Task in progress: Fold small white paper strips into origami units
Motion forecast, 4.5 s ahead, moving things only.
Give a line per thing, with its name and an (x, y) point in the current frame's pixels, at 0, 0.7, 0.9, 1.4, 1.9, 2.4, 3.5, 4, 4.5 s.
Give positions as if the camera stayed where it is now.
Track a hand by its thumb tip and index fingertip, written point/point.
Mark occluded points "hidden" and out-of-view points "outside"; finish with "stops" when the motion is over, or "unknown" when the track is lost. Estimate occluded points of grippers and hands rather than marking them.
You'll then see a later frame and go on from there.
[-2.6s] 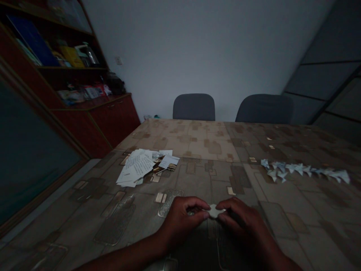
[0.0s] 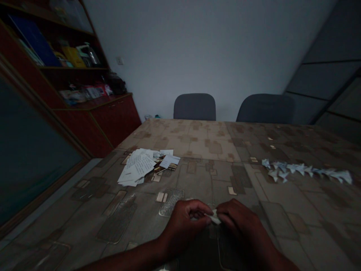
left hand: (210, 220)/(212, 217) (210, 216)/(210, 219) (207, 214)/(208, 217) (210, 218)/(210, 206) (208, 218)/(208, 219) (208, 217)/(207, 221) (208, 212)/(207, 218) (209, 214)/(210, 218) (205, 218)/(205, 217)

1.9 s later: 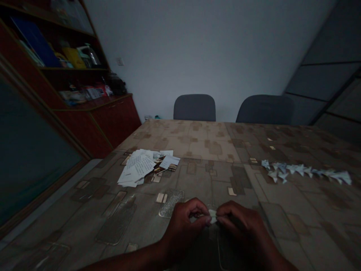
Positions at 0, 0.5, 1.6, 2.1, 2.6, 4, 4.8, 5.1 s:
left hand: (208, 219)/(208, 220) (208, 218)/(207, 222) (208, 213)/(207, 218) (209, 215)/(210, 219) (205, 219)/(205, 217) (206, 232)/(210, 229) (206, 233)/(212, 226) (202, 236)/(211, 225)
right hand: (221, 217)/(220, 224) (218, 215)/(218, 219) (218, 211)/(220, 220) (218, 213)/(218, 218) (216, 213)/(216, 219) (214, 213)/(215, 217) (217, 223)/(214, 222) (224, 220)/(214, 217)

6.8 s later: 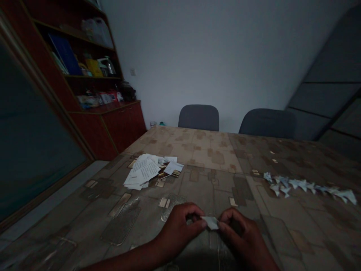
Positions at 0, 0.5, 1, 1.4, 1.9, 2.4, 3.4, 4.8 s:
small folded white paper: (212, 223) (219, 229) (219, 228) (219, 223) (219, 222) (215, 222) (215, 219) (217, 224)
left hand: (207, 224)/(205, 224) (215, 226)/(213, 232) (216, 223)/(216, 231) (216, 218)/(211, 227) (211, 227)/(216, 227) (212, 237)/(214, 234) (202, 227)/(207, 226) (205, 233)/(213, 228)
right hand: (220, 222)/(223, 230) (221, 222)/(224, 233) (222, 220)/(224, 228) (223, 215)/(221, 219) (223, 218)/(221, 223) (218, 217)/(220, 220) (212, 217)/(220, 218) (223, 219)/(221, 220)

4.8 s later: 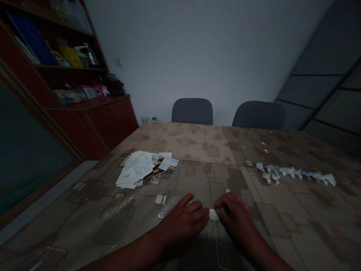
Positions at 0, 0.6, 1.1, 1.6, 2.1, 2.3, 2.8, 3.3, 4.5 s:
left hand: (202, 225)/(209, 220) (203, 223)/(210, 219) (209, 215)/(206, 216) (206, 209)/(207, 213) (212, 209)/(204, 209) (208, 209)/(202, 209) (211, 215)/(203, 211) (214, 221)/(205, 218) (208, 219)/(212, 211)
right hand: (219, 209)/(217, 211) (221, 213)/(214, 214) (217, 213)/(215, 216) (215, 211)/(218, 219) (210, 211)/(217, 219) (211, 212)/(215, 220) (217, 204)/(219, 215) (218, 206)/(221, 215) (215, 210)/(219, 212)

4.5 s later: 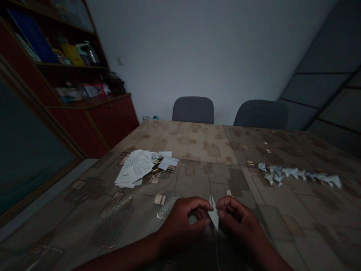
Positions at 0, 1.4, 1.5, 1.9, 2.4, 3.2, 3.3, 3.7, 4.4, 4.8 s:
small folded white paper: (214, 215) (210, 217) (211, 217) (207, 218) (207, 217) (207, 213) (207, 212) (207, 212) (208, 210) (206, 208)
left hand: (209, 221)/(213, 213) (207, 218)/(207, 213) (208, 221)/(206, 213) (206, 221)/(202, 212) (208, 217)/(202, 223) (205, 215)/(199, 220) (205, 214)/(200, 219) (207, 211)/(202, 216) (206, 211)/(203, 217) (210, 211)/(205, 207)
right hand: (216, 212)/(219, 214) (213, 214)/(215, 216) (213, 214)/(214, 216) (212, 218)/(214, 225) (212, 215)/(212, 221) (216, 218)/(218, 227) (215, 217)/(217, 224) (211, 209)/(214, 219) stops

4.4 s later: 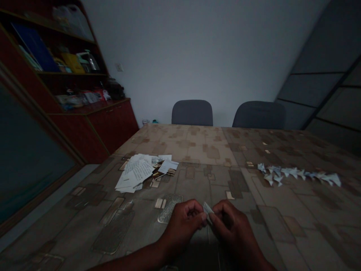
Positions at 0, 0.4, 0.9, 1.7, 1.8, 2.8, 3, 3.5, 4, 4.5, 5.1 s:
left hand: (207, 214)/(204, 220) (211, 214)/(206, 210) (207, 206)/(205, 202) (207, 216)/(204, 211) (209, 223)/(206, 215) (207, 219)/(202, 209) (207, 220)/(201, 209) (204, 225)/(204, 215) (208, 221)/(202, 211) (210, 217)/(203, 211) (210, 215)/(206, 210)
right hand: (211, 213)/(214, 222) (212, 214)/(212, 221) (217, 215)/(210, 216) (212, 218)/(215, 224) (214, 218)/(218, 223) (207, 219)/(211, 211) (208, 219)/(212, 211) (208, 216)/(213, 222) (207, 219)/(209, 219) (211, 212)/(212, 210) (214, 220)/(213, 218)

